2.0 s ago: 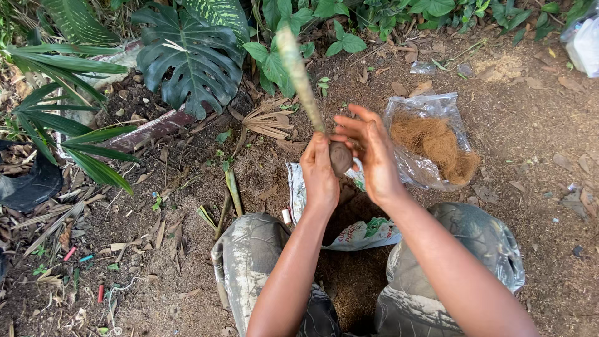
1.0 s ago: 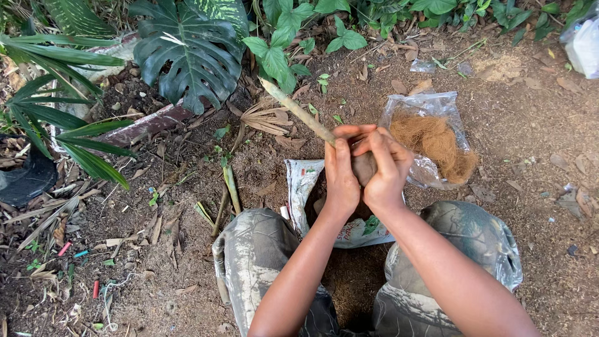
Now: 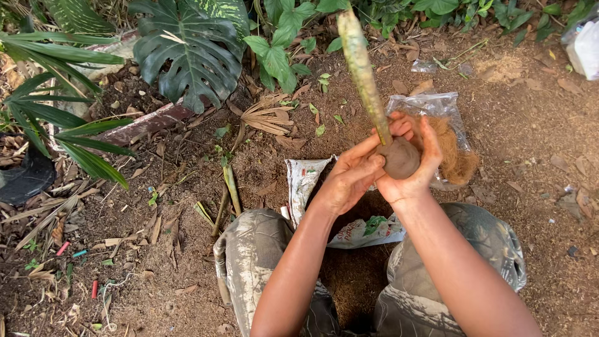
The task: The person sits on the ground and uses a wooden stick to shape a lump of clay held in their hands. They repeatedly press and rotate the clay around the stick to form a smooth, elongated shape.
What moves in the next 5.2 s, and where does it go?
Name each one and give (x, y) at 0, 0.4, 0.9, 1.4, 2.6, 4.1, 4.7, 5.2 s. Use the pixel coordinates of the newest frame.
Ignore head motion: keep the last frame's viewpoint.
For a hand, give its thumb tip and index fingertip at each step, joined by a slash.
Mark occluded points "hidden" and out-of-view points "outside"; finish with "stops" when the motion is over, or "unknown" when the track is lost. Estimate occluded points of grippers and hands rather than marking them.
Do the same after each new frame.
pale green stick-like plant stem: (364, 75) (357, 79) (364, 78) (360, 72) (336, 97) (337, 101) (340, 93) (341, 95)
brown clay ball: (399, 158) (392, 159) (391, 159) (375, 160) (358, 169) (344, 172) (374, 165) (378, 165)
left hand: (383, 158)/(395, 126) (368, 151)/(384, 134) (373, 154)/(387, 136) (362, 142)/(381, 140) (345, 153)/(360, 153) (319, 133)/(354, 150) (363, 148)/(369, 125) (376, 157)/(370, 123)
right hand: (428, 121)/(399, 120) (414, 123)/(386, 121) (432, 124)/(385, 123) (413, 129)/(381, 130) (387, 134)/(372, 126) (355, 152)/(347, 137) (408, 135)/(373, 125) (406, 131)/(383, 147)

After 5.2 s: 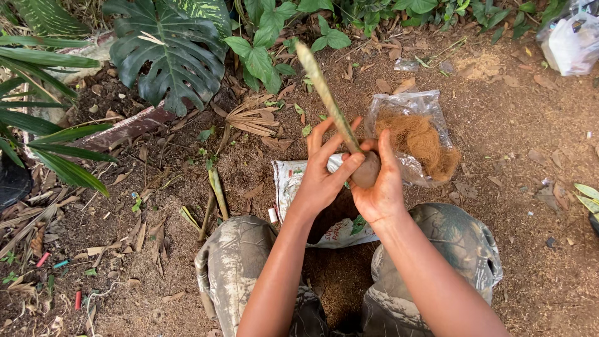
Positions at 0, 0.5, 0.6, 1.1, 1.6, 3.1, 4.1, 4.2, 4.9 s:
pale green stick-like plant stem: (327, 97) (318, 99) (316, 102) (293, 84) (294, 87) (312, 73) (299, 87) (299, 89) (306, 82)
brown clay ball: (365, 168) (357, 161) (352, 160) (329, 162) (327, 167) (342, 155) (321, 151) (321, 153) (329, 152)
left hand: (363, 160)/(357, 126) (346, 140)/(361, 124) (337, 137)/(356, 125) (312, 135)/(322, 120) (317, 137)/(327, 142) (338, 153)/(337, 120) (299, 146)/(325, 123) (298, 146)/(324, 124) (303, 145)/(334, 127)
right hand: (392, 134)/(370, 150) (394, 135)/(367, 140) (378, 137)/(358, 132) (319, 177)/(323, 142) (316, 188)/(330, 153) (335, 179)/(341, 140) (345, 191)/(350, 180) (344, 199)/(350, 189) (343, 201)/(341, 192)

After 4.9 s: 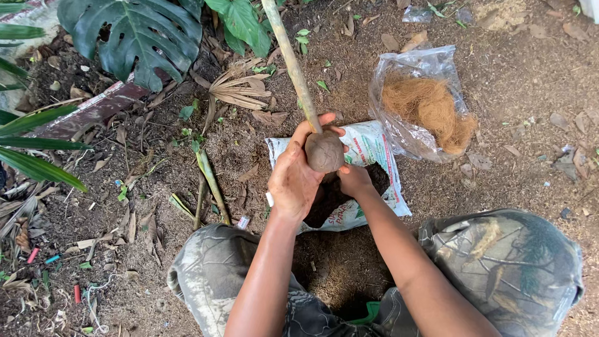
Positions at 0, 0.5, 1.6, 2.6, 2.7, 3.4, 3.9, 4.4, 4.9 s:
pale green stick-like plant stem: (292, 64) (288, 59) (302, 67) (310, 69) (311, 69) (322, 71) (307, 61) (294, 58) (294, 49)
brown clay ball: (324, 151) (325, 151) (326, 152) (329, 151) (329, 151) (334, 154) (327, 146) stops
small piece of brown clay: hidden hidden hidden hidden hidden hidden hidden (369, 88) (344, 127)
left hand: (291, 147)/(330, 117) (291, 147)/(327, 118) (301, 141)/(331, 121) (308, 142)/(335, 123) (309, 144)/(335, 123) (315, 144)/(341, 125) (303, 136)/(330, 117) (322, 138)/(332, 110) (307, 132)/(329, 110)
right hand: (343, 182)/(340, 173) (344, 180)/(336, 171) (342, 184)/(339, 178) (346, 179)/(343, 179) (344, 178)/(340, 178) (348, 179)/(344, 176) (347, 131)/(343, 136) (374, 95)/(350, 81) (348, 142)/(334, 118)

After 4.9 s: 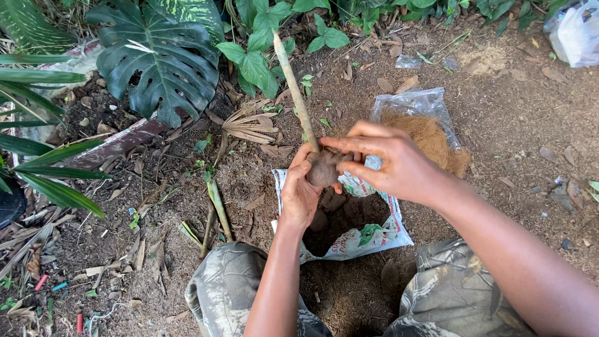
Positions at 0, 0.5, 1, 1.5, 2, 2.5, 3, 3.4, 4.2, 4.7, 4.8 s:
pale green stick-like plant stem: (295, 92) (297, 97) (304, 98) (298, 102) (276, 122) (302, 128) (318, 114) (278, 103) (269, 108) (279, 106) (292, 106)
brown clay ball: (322, 169) (316, 173) (320, 179) (325, 185) (322, 189) (343, 185) (326, 177) (318, 174) (324, 182) (321, 174) (325, 176)
left hand: (306, 160)/(325, 142) (326, 164)/(329, 154) (337, 178)/(332, 165) (328, 168)/(332, 167) (331, 172)/(330, 167) (343, 158)/(349, 154) (331, 163)/(322, 137) (297, 150)/(326, 163) (318, 163)/(324, 135) (336, 175)/(325, 135) (343, 182)/(329, 137)
right hand: (342, 170)/(329, 149) (339, 191)/(332, 179) (339, 183)/(348, 150) (331, 194)/(342, 170) (334, 198)/(338, 133) (358, 141)/(324, 132) (341, 148)/(327, 160) (316, 192)/(320, 134) (322, 199)/(327, 164) (328, 197)/(332, 161) (330, 195)/(334, 161)

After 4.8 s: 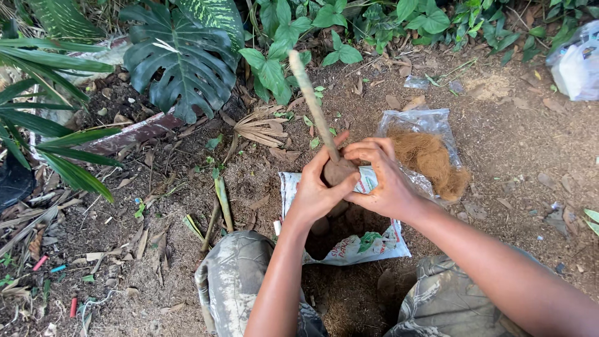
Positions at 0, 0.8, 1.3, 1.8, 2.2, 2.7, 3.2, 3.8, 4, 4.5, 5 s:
pale green stick-like plant stem: (314, 105) (326, 107) (291, 106) (321, 85) (313, 78) (317, 79) (347, 74) (329, 78) (343, 78) (328, 84) (294, 113)
brown clay ball: (341, 173) (344, 180) (341, 175) (333, 169) (330, 165) (335, 166) (345, 166) (339, 170) (344, 172) (345, 174) (328, 177)
left hand: (358, 179)/(347, 137) (362, 168)/(361, 159) (329, 148)/(339, 148) (327, 136)/(337, 133) (304, 139)/(331, 127) (342, 159)/(344, 146) (329, 160)/(350, 144) (353, 165)/(354, 156) (326, 169)/(352, 153) (332, 155)/(355, 144) (337, 153)/(332, 159)
right hand: (344, 192)/(350, 159) (363, 140)/(338, 139) (350, 159)/(329, 148) (339, 162)/(333, 150) (331, 193)/(340, 137) (335, 194)/(334, 148) (334, 188)/(331, 149) (342, 197)/(328, 147) (350, 186)/(334, 150) (350, 180)/(338, 157) (339, 183)/(333, 149)

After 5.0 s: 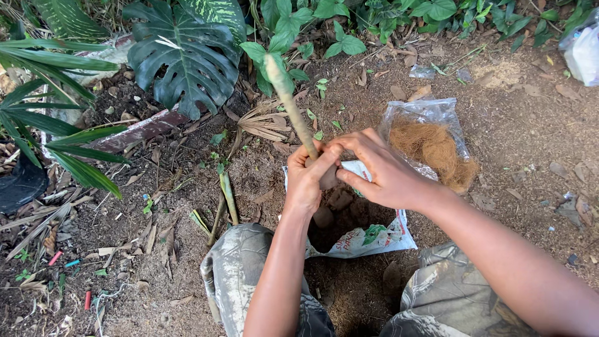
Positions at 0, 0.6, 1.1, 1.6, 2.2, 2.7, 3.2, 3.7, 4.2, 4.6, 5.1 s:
pale green stick-like plant stem: (292, 108) (270, 102) (278, 97) (294, 91) (289, 87) (302, 91) (299, 85) (298, 95) (338, 90) (338, 94) (303, 95)
brown clay ball: (327, 172) (321, 172) (326, 171) (329, 171) (327, 170) (331, 173) (333, 170) (332, 175) (350, 175) (348, 173) (336, 172)
left hand: (336, 148)/(331, 154) (316, 138)/(318, 142) (320, 142)/(329, 130) (345, 173)/(332, 130) (309, 146)/(332, 144) (340, 167)/(344, 149) (321, 146)/(340, 146) (327, 145)/(342, 161) (345, 145)/(335, 128) (342, 141)/(340, 134) (328, 132)/(342, 153)
right hand: (338, 179)/(331, 144) (326, 195)/(328, 153) (331, 193)/(326, 151) (333, 194)/(332, 152) (331, 191)/(324, 155) (345, 180)/(332, 161) (336, 208)/(326, 150) (343, 189)/(340, 139) (371, 137)/(333, 140) (365, 133)/(347, 160) (340, 163)/(347, 122)

